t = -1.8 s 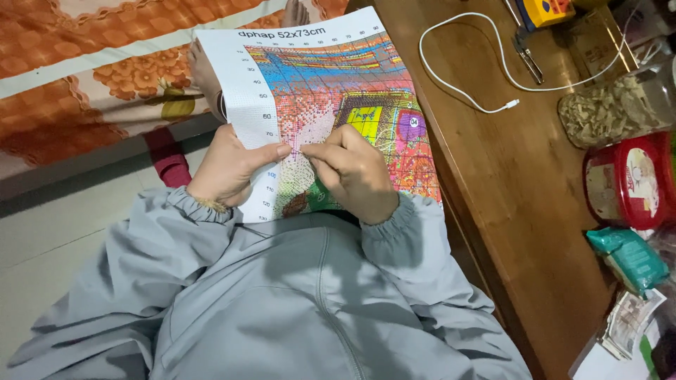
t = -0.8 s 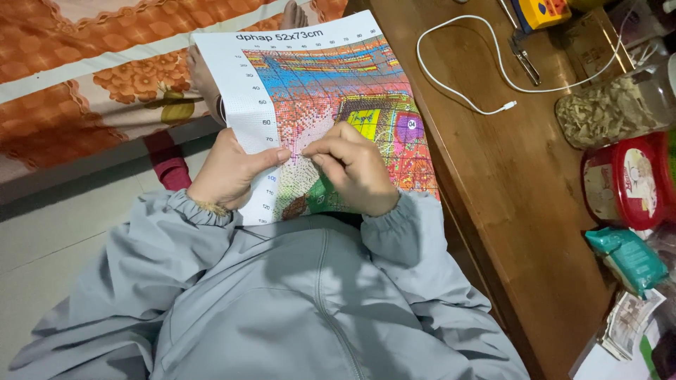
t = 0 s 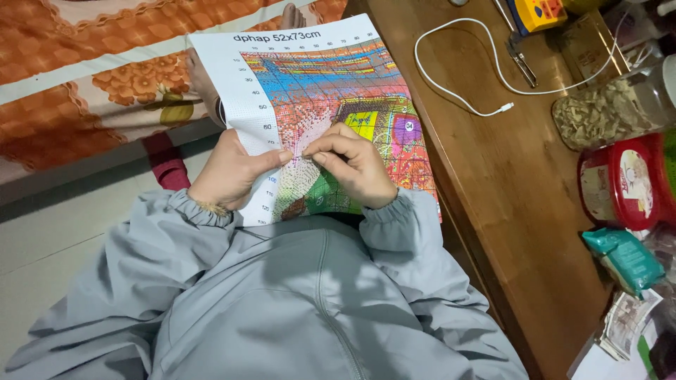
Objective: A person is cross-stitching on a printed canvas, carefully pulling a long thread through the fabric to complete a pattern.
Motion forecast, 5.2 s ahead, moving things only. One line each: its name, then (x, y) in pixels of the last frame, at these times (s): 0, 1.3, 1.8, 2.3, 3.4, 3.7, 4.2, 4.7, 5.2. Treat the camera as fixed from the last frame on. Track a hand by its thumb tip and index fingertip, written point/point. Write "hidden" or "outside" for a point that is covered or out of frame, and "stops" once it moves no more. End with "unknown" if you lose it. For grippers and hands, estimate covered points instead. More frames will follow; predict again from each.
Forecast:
needle with pale thread: (300, 156) (298, 156) (297, 155) (288, 157) (526, 140) (431, 129) (296, 157) stops
left hand: (301, 155)/(297, 128) (301, 154)/(296, 131) (301, 154)/(296, 127) (300, 161)/(296, 136) (292, 154)/(284, 143) (292, 154)/(288, 131) (293, 157)/(289, 136) stops
right hand: (317, 154)/(305, 152) (319, 154)/(304, 152) (315, 154)/(303, 152) (293, 152)/(289, 155) outside/(671, 141) (499, 116)/(509, 111) (312, 158)/(301, 157) stops

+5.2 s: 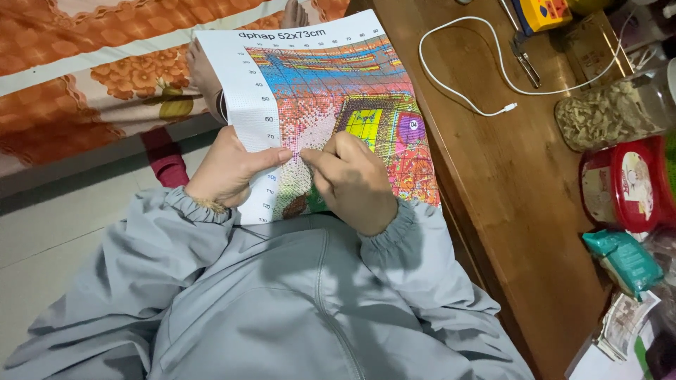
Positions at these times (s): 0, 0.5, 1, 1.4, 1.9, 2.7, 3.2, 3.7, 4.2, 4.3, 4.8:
printed cross-stitch canvas: (319, 115) (320, 115) (319, 115) (319, 115) (320, 115) (319, 116) (319, 116) (316, 120) (313, 124) (311, 120) (298, 122)
needle with pale thread: (298, 154) (298, 155) (299, 155) (299, 154) (299, 155) (299, 155) (300, 156) (303, 145) (322, 142) (329, 137) (315, 151)
left hand: (298, 158)/(293, 135) (295, 156)/(292, 135) (296, 156)/(292, 134) (298, 156)/(295, 133) (297, 155)/(293, 131) (297, 155)/(292, 133) (298, 160)/(295, 135) (276, 123)/(278, 106) (291, 146)/(281, 133) (290, 131)/(277, 118) (265, 149)/(251, 129)
right hand: (318, 156)/(304, 155) (319, 158)/(301, 155) (320, 156)/(302, 154) (320, 155)/(303, 155) (318, 156)/(304, 155) (318, 157)/(304, 156) (315, 154)/(306, 157) (312, 148)/(302, 143) (338, 141)/(327, 140) (344, 136)/(334, 134) (330, 151)/(320, 148)

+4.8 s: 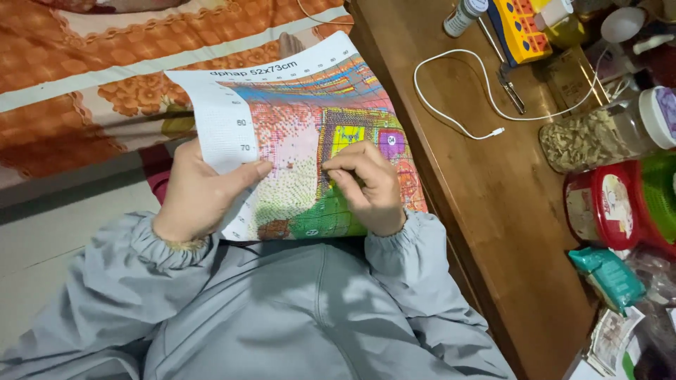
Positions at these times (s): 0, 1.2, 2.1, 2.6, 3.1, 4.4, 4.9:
printed cross-stitch canvas: (304, 140) (318, 135) (320, 135) stops
needle with pale thread: (320, 168) (294, 171) (296, 174) (301, 175) (304, 177) (298, 176) (314, 171)
left hand: (272, 165)/(259, 146) (295, 179)/(289, 158) (296, 178)/(291, 154) (299, 177)/(292, 157) (310, 173)/(304, 150) (307, 179)/(300, 153) (308, 173)/(299, 151)
right hand: (334, 168)/(324, 165) (312, 176)/(299, 168) (313, 175)/(303, 175) (319, 173)/(306, 173) (323, 176)/(310, 175) (302, 177)/(302, 173) (337, 185)/(334, 170)

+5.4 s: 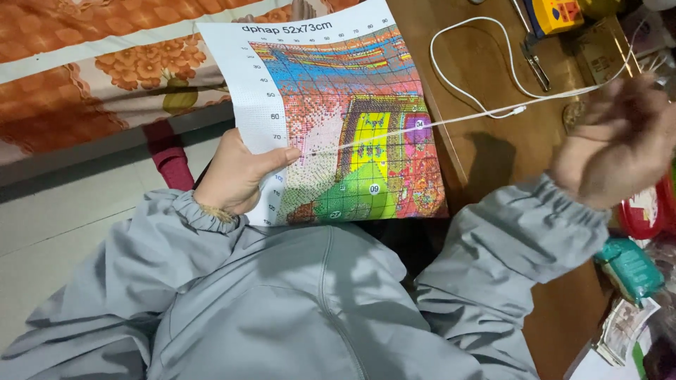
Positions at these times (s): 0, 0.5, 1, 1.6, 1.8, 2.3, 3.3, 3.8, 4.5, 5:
needle with pale thread: (486, 114) (445, 116) (307, 160) (307, 159) (307, 159) (306, 159) (308, 159) (312, 159) (311, 160) (300, 158)
left hand: (298, 154)/(293, 126) (299, 155)/(297, 126) (301, 156)/(296, 131) (305, 159)/(300, 132) (304, 158)/(299, 131) (305, 157)/(298, 132) (308, 161)/(304, 134) (314, 156)/(308, 129) (312, 157)/(307, 128) (311, 163)/(305, 135)
right hand: (665, 97)/(667, 88) (522, 98)/(536, 91) (326, 164)/(309, 162) (327, 164)/(313, 158) (326, 163)/(313, 158) (325, 164)/(310, 160) (321, 157)/(314, 159) (328, 157)/(319, 156) (319, 160)/(316, 155) (308, 150)/(304, 154)

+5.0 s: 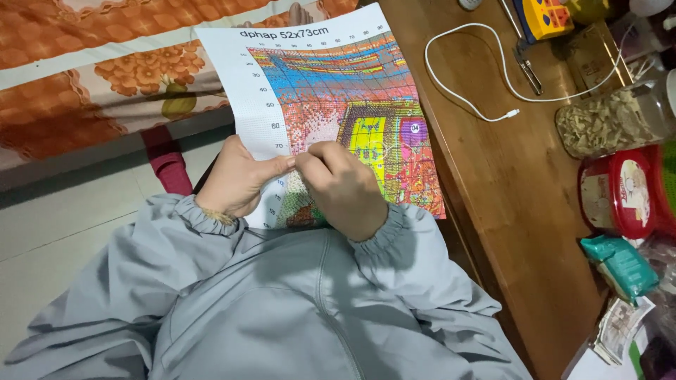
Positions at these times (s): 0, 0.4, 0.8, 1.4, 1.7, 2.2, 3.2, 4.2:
needle with pale thread: (296, 161) (289, 159) (365, 155) (491, 141) (422, 136) (305, 160) stops
right hand: (304, 153)/(299, 158) (292, 157)/(288, 161) (412, 147)/(419, 140) (667, 167)/(661, 160) (475, 123)/(488, 119) (321, 169)/(308, 158) (325, 165)/(308, 159) (324, 165)/(312, 164)

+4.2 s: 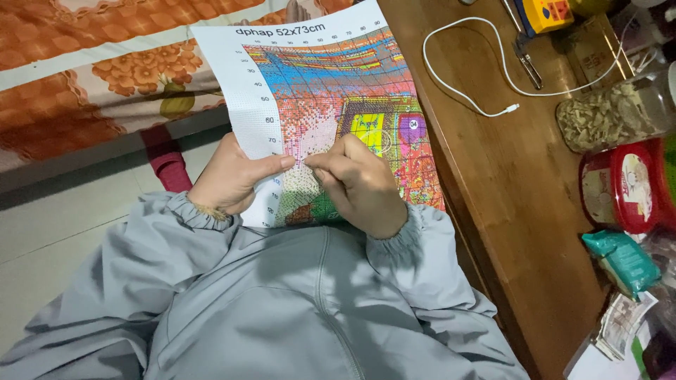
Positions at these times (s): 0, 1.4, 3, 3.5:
needle with pale thread: (301, 160) (304, 161) (511, 141) (318, 172)
left hand: (298, 160)/(293, 131) (305, 158)/(301, 130) (296, 161)/(290, 146) (297, 159)/(292, 131)
right hand: (321, 163)/(308, 163) (323, 158)/(311, 158) outside/(650, 194) (333, 177)/(326, 177)

